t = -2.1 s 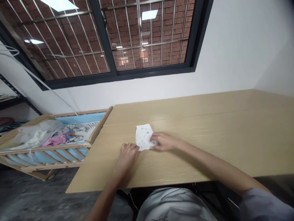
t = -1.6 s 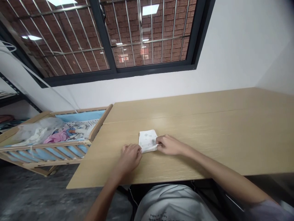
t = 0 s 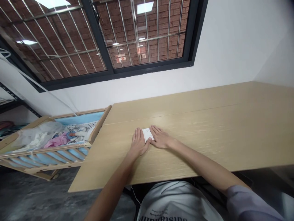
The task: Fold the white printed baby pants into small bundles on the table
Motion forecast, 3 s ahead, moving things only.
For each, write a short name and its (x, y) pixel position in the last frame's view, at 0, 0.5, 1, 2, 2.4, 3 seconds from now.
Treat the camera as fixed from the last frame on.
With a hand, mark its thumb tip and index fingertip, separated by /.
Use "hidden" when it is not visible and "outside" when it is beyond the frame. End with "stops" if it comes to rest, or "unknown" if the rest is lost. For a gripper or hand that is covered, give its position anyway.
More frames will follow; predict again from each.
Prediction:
white printed baby pants: (147, 134) (147, 136) (147, 128) (149, 141) (148, 141) (151, 141)
left hand: (150, 138)/(142, 130) (146, 144)/(145, 133) (141, 132)/(140, 128) (164, 159)/(157, 150) (162, 159)/(157, 150) (145, 141)/(140, 146)
right hand: (149, 140)/(150, 128) (151, 145)/(148, 130) (153, 123)/(151, 117) (146, 149)/(138, 141) (149, 146)/(142, 140) (151, 133)/(150, 131)

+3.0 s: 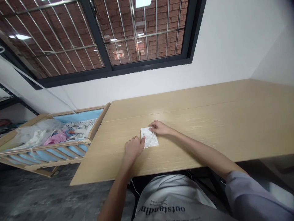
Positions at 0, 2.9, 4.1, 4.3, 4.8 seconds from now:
white printed baby pants: (149, 137) (125, 154) (147, 129) (146, 131) (146, 132)
left hand: (143, 137)/(138, 142) (83, 141)/(75, 137) (170, 141)/(164, 142) (192, 163)/(180, 157) (170, 149)/(171, 156)
right hand: (149, 129)/(148, 128) (144, 130)/(143, 124) (156, 116)/(156, 115) (155, 116)/(157, 116) (152, 113)/(153, 113)

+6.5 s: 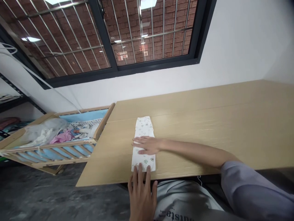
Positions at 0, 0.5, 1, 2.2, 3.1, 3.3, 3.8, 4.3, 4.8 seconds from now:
white printed baby pants: (144, 142) (144, 145) (145, 143) (149, 135) (148, 132) (149, 135) (149, 136) (149, 133) (156, 137)
left hand: (152, 182)/(149, 167) (152, 181)/(150, 167) (143, 179)/(144, 170) (142, 123)/(141, 123) (156, 156)/(150, 148) (156, 157)/(149, 147) (154, 156)/(149, 147) (144, 148)/(145, 149) (145, 139)/(147, 141)
right hand: (139, 155)/(132, 145) (140, 125)/(137, 120) (156, 184)/(149, 169) (151, 121)/(149, 121) (143, 148)/(136, 142) (142, 139)/(137, 133) (142, 129)/(138, 123) (161, 143)/(159, 143) (166, 136)/(165, 139)

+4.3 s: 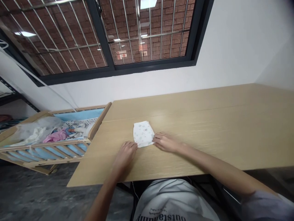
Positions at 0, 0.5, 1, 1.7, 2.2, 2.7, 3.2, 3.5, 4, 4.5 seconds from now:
white printed baby pants: (144, 134) (151, 138) (149, 135) (148, 133) (149, 136) (149, 130) (152, 138) (152, 139) (151, 136) (153, 139)
left hand: (138, 149)/(140, 149) (140, 140)/(142, 142) (140, 133)/(140, 132) (154, 138)/(149, 129) (152, 144)/(146, 129) (142, 133)/(144, 129) (148, 142)/(145, 138) (152, 145)/(148, 140) (158, 156)/(155, 148) (153, 149)/(151, 142)
right hand: (155, 144)/(153, 144) (160, 137)/(159, 140) (155, 128)/(154, 128) (150, 142)/(146, 130) (151, 145)/(150, 129) (155, 135)/(152, 131) (151, 131)/(149, 125) (151, 130)/(150, 125) (149, 147)/(142, 140) (152, 129)/(147, 123)

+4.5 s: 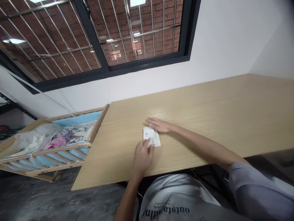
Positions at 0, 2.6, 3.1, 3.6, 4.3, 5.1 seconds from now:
white printed baby pants: (152, 136) (113, 200) (105, 206) (141, 156) (149, 129) (148, 131)
right hand: (150, 127)/(145, 122) (125, 203)/(123, 201) (125, 200)/(123, 197) (166, 122)/(159, 116) (157, 113)/(156, 113) (157, 114)/(158, 113)

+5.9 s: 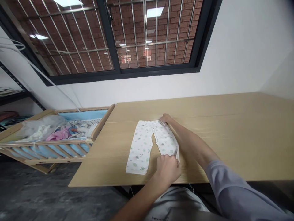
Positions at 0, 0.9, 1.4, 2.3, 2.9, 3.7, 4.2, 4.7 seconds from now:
white printed baby pants: (151, 136) (141, 148) (140, 147) (142, 146) (142, 144) (152, 146) (149, 138) (148, 134)
left hand: (177, 162)/(174, 164) (130, 162)/(130, 173) (135, 175)/(132, 166) (142, 187)/(142, 172) (132, 176)/(135, 168) (142, 171)/(148, 166) (141, 125)/(142, 125) (153, 154)/(147, 146)
right hand: (161, 121)/(162, 119) (139, 122)/(139, 121) (129, 130)/(128, 126) (140, 129)/(137, 124) (146, 173)/(142, 168) (166, 163)/(161, 163) (151, 125)/(150, 125) (141, 142)/(136, 136)

